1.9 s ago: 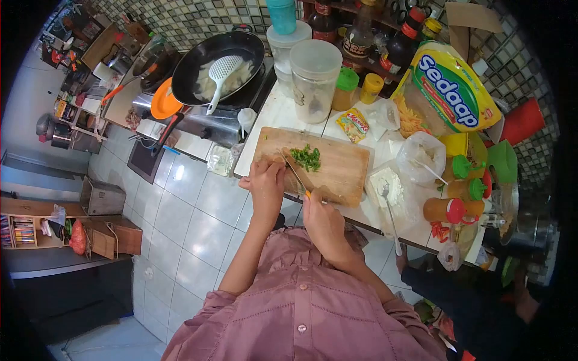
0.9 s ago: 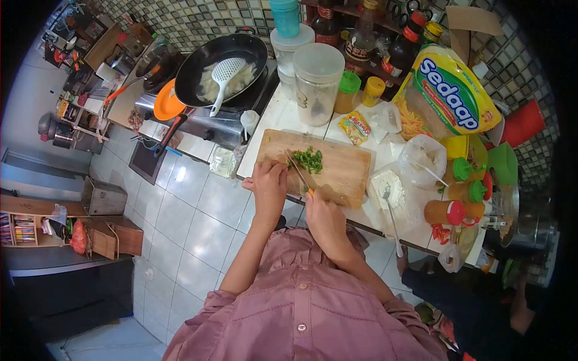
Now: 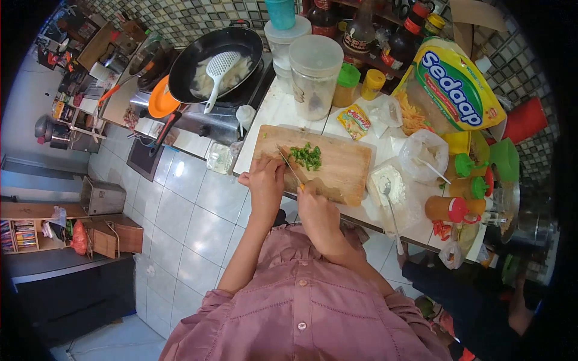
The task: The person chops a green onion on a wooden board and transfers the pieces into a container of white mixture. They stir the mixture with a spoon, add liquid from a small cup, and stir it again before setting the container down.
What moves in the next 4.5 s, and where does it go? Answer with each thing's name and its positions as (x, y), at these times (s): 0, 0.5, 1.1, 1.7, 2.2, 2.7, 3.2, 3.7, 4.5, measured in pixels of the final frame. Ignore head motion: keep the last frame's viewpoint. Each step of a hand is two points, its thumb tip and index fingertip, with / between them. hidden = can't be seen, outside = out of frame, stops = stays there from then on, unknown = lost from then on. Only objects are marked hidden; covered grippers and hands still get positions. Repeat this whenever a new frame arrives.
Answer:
orange-handled knife: (294, 173) (292, 171) (301, 177) (292, 176) (301, 173) (297, 173) (312, 167) (322, 164) (304, 180)
left hand: (280, 170)/(282, 166) (281, 168)/(281, 167) (281, 167)/(276, 163) (281, 169)/(271, 158) (280, 169)/(269, 161) (278, 158)/(274, 153) (273, 160)/(271, 154) (290, 168)/(288, 161) (280, 171)/(278, 168)
right hand: (298, 192)/(311, 195) (296, 188)/(308, 194) (308, 198)/(317, 200) (296, 191)/(308, 197) (307, 188)/(313, 193) (308, 192)/(313, 199) (318, 186)/(322, 193) (328, 185)/(330, 190) (309, 200)/(317, 201)

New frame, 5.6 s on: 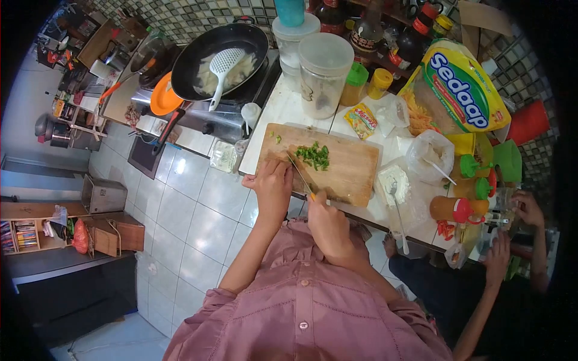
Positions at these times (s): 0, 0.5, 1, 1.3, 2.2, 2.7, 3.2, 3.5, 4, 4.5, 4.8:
orange-handled knife: (303, 180) (309, 181) (302, 178) (306, 184) (305, 184) (308, 189) (314, 177) (315, 174) (315, 173) (310, 177) (304, 180)
left hand: (288, 169)/(288, 166) (287, 173)/(288, 167) (288, 171)/(286, 168) (287, 170)/(286, 168) (287, 171)/(285, 169) (286, 170)/(285, 169) (289, 161)/(286, 161) (279, 165)/(276, 163) (279, 164)/(281, 158) (279, 170)/(276, 165) (282, 169)/(278, 166)
right hand: (309, 200)/(320, 204) (317, 200)/(326, 204) (308, 198)/(319, 200) (312, 206)/(324, 210) (310, 202)/(321, 205) (317, 209)/(329, 213) (322, 197)/(329, 201) (324, 198)/(331, 200) (324, 197)/(331, 201) (321, 198)/(328, 205) (314, 200)/(323, 203)

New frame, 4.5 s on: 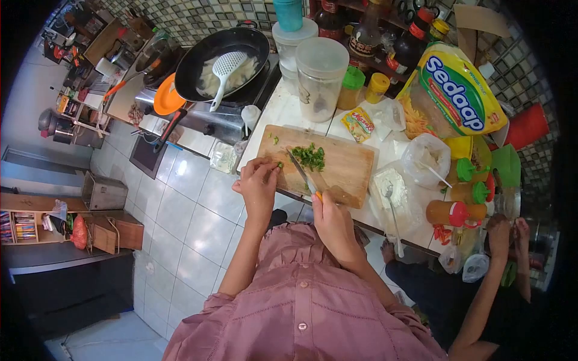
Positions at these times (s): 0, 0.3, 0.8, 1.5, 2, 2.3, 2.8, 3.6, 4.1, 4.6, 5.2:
orange-handled knife: (305, 177) (299, 180) (297, 179) (300, 178) (295, 178) (300, 186) (300, 186) (295, 179) (300, 182) (291, 178) (325, 183)
right hand: (315, 198)/(322, 205) (308, 199)/(317, 203) (303, 199)/(314, 202) (308, 198)/(318, 202) (299, 194)/(311, 198) (306, 203)/(319, 210) (309, 206)/(320, 211) (301, 195)/(313, 201) (308, 200)/(320, 204) (296, 195)/(309, 199) (328, 201)/(337, 199)

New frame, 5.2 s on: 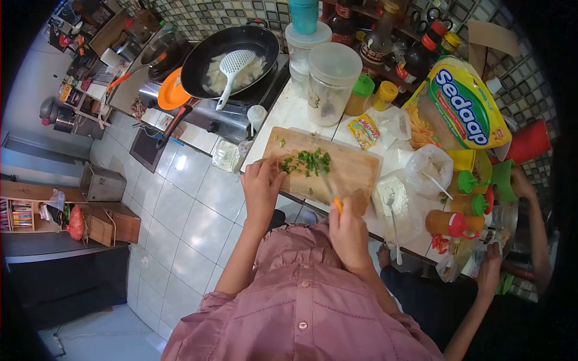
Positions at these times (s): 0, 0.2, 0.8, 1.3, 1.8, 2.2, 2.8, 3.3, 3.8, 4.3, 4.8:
orange-handled knife: (331, 189) (348, 173) (323, 180) (341, 187) (407, 215) (411, 217) (348, 187) (330, 181) (334, 180) (333, 178) (380, 197)
chopped green onion: (311, 162) (311, 162) (311, 165) (331, 172) (396, 196) (395, 200) (389, 195) stops
left hand: (281, 171)/(276, 164) (285, 172)/(281, 159) (313, 174)/(305, 153) (329, 178)/(325, 161) (394, 197)/(396, 186) (389, 194)/(389, 189) (308, 172)/(304, 165) (298, 173)/(298, 157) (311, 191)/(311, 177) (310, 183)/(311, 175) (357, 188)/(370, 177)
right hand: (332, 206)/(340, 205) (349, 197)/(354, 195) (326, 199)/(332, 199) (345, 208)/(347, 209) (408, 231)/(410, 235) (414, 233)/(419, 236) (362, 204)/(361, 211) (340, 198)/(343, 209) (344, 197)/(347, 206) (343, 197)/(347, 207) (393, 214)/(392, 228)

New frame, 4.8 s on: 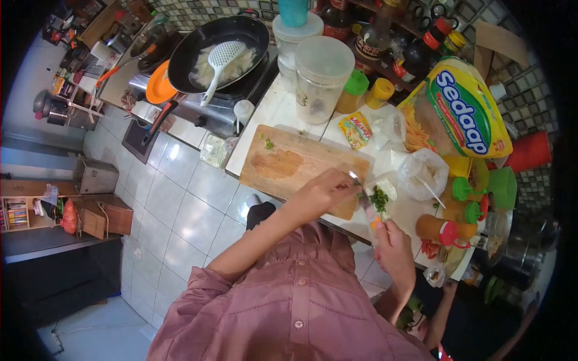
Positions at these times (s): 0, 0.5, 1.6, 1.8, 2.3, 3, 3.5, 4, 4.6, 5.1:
orange-handled knife: (368, 206) (399, 223) (402, 188) (377, 173) (318, 135) (309, 130) (309, 130) (309, 130) (309, 130) hidden
chopped green onion: (378, 199) (378, 199) (378, 199) (378, 199) (378, 199) (378, 199) (378, 199) (381, 211) (341, 215) (152, 188)
clear container of white mixture: (384, 209) (384, 209) (384, 209) (384, 209) (384, 209) (384, 209) (392, 223) (395, 234) (373, 231) (170, 187)
metal spoon: (383, 239) (383, 239) (383, 239) (383, 239) (383, 239) (383, 239) (389, 246) (392, 260) (378, 262) (165, 198)
left hand: (344, 194)/(357, 183) (379, 217)/(393, 207) (380, 213)/(379, 209) (357, 208)/(368, 192) (214, 184)/(211, 185) (245, 167)/(247, 158) (242, 169)/(248, 158) (223, 156)/(230, 151) (214, 175)/(222, 171) (139, 208)/(146, 191)
right hand: (380, 224)/(378, 237) (410, 238)/(402, 256) (410, 215)/(403, 226) (387, 204)/(385, 210) (332, 136)/(335, 131) (407, 230)/(411, 236) (409, 238)/(405, 243) (420, 259)/(416, 262) (412, 236)/(409, 237) (176, 165)/(180, 171)

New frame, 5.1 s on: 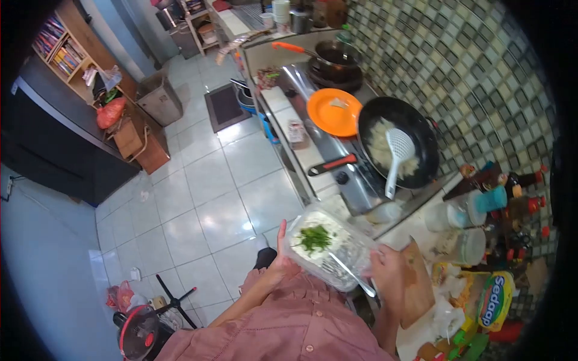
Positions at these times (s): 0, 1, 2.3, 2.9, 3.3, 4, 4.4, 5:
chopped green onion: (315, 238) (125, 109) (217, 23) (212, 23) stops
clear container of white mixture: (330, 247) (130, 110) (219, 23) (215, 24) stops
metal spoon: (350, 273) (143, 119) (214, 28) stops
small white plastic cup: (267, 20) (267, 20) outside (212, 5) (212, 5) (212, 5) hidden hidden
left hand: (287, 245)/(288, 224) (113, 112)/(119, 112) (207, 12)/(214, 15) (202, 14)/(209, 16) stops
right hand: (373, 252)/(369, 257) (236, 33)/(243, 31) (219, 2)/outside (208, 8)/(214, 1) stops

